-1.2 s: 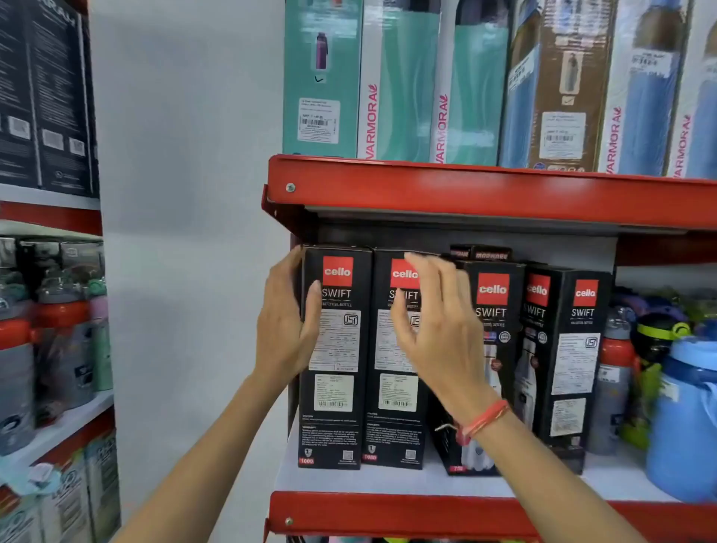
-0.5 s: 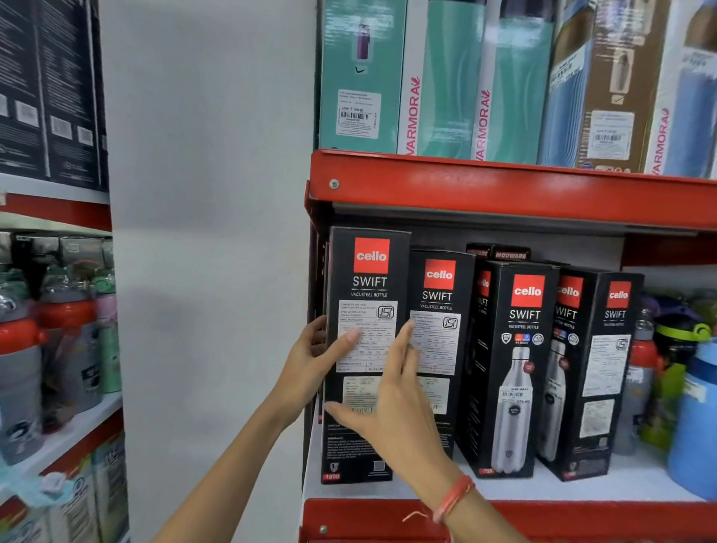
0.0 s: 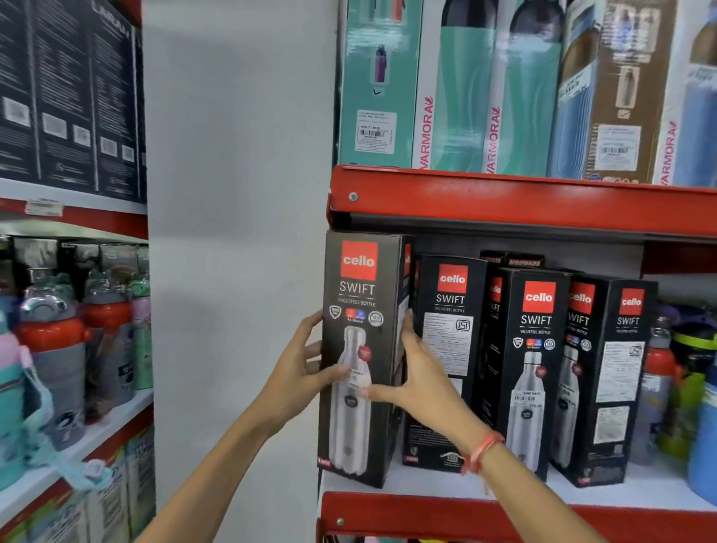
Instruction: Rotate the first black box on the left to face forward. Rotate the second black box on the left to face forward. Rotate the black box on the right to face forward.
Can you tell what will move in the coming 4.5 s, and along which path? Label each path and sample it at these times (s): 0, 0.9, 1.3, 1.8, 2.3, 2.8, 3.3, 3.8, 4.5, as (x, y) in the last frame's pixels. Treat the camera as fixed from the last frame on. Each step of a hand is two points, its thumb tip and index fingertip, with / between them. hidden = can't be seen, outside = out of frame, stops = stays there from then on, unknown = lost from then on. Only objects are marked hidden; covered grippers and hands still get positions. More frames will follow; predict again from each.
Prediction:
black Cello Swift bottle box: (446, 358) (446, 358) (452, 363) (486, 362) (457, 356) (447, 361) (439, 362) stops
black Cello Swift bottle box: (603, 378) (603, 378) (603, 378) (603, 378) (603, 378) (603, 378) (603, 377) (635, 371) (602, 374)
left hand: (352, 367)/(335, 314) (361, 371)/(340, 327) (386, 355)/(363, 319) (478, 380)/(447, 344) (475, 371)/(431, 328) (458, 375)/(416, 336) (545, 377)/(539, 354) (648, 401)/(582, 341) (586, 397)/(559, 341)
right hand: (354, 387)/(402, 305) (420, 349)/(465, 324) (412, 353)/(493, 312) (489, 364)/(549, 288) (468, 348)/(494, 282) (471, 350)/(485, 310) (571, 366)/(652, 341) (651, 376)/(672, 315) (616, 375)/(619, 321)

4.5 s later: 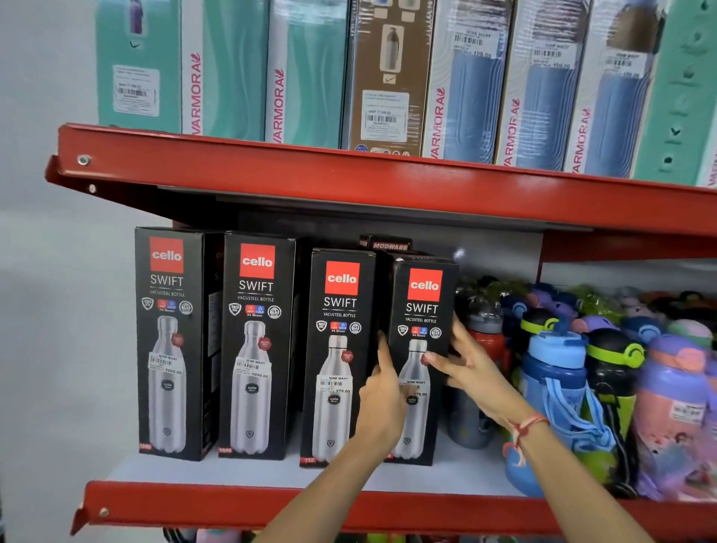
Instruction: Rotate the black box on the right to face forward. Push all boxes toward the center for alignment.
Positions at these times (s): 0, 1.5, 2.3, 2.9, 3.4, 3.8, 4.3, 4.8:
black Cello Swift bottle box: (175, 343) (154, 355) stops
black Cello Swift bottle box: (258, 345) (258, 345) (258, 345) (248, 357) (241, 360) stops
black Cello Swift bottle box: (337, 357) (337, 357) (337, 357) (337, 357) (337, 357) (335, 356) (324, 375) (327, 375)
left hand: (398, 383)/(377, 326) (16, 416)/(80, 365) (167, 411)/(165, 389) (129, 435)/(188, 402) (161, 448)/(207, 416) (290, 413)/(298, 396) (264, 458)/(289, 419) (328, 453)/(338, 413)
right hand: (423, 360)/(441, 305) (132, 419)/(183, 369) (217, 405)/(248, 384) (259, 423)/(283, 397) (308, 415)/(313, 394) (357, 394)/(366, 383) (364, 435)/(361, 404) (427, 415)/(410, 396)

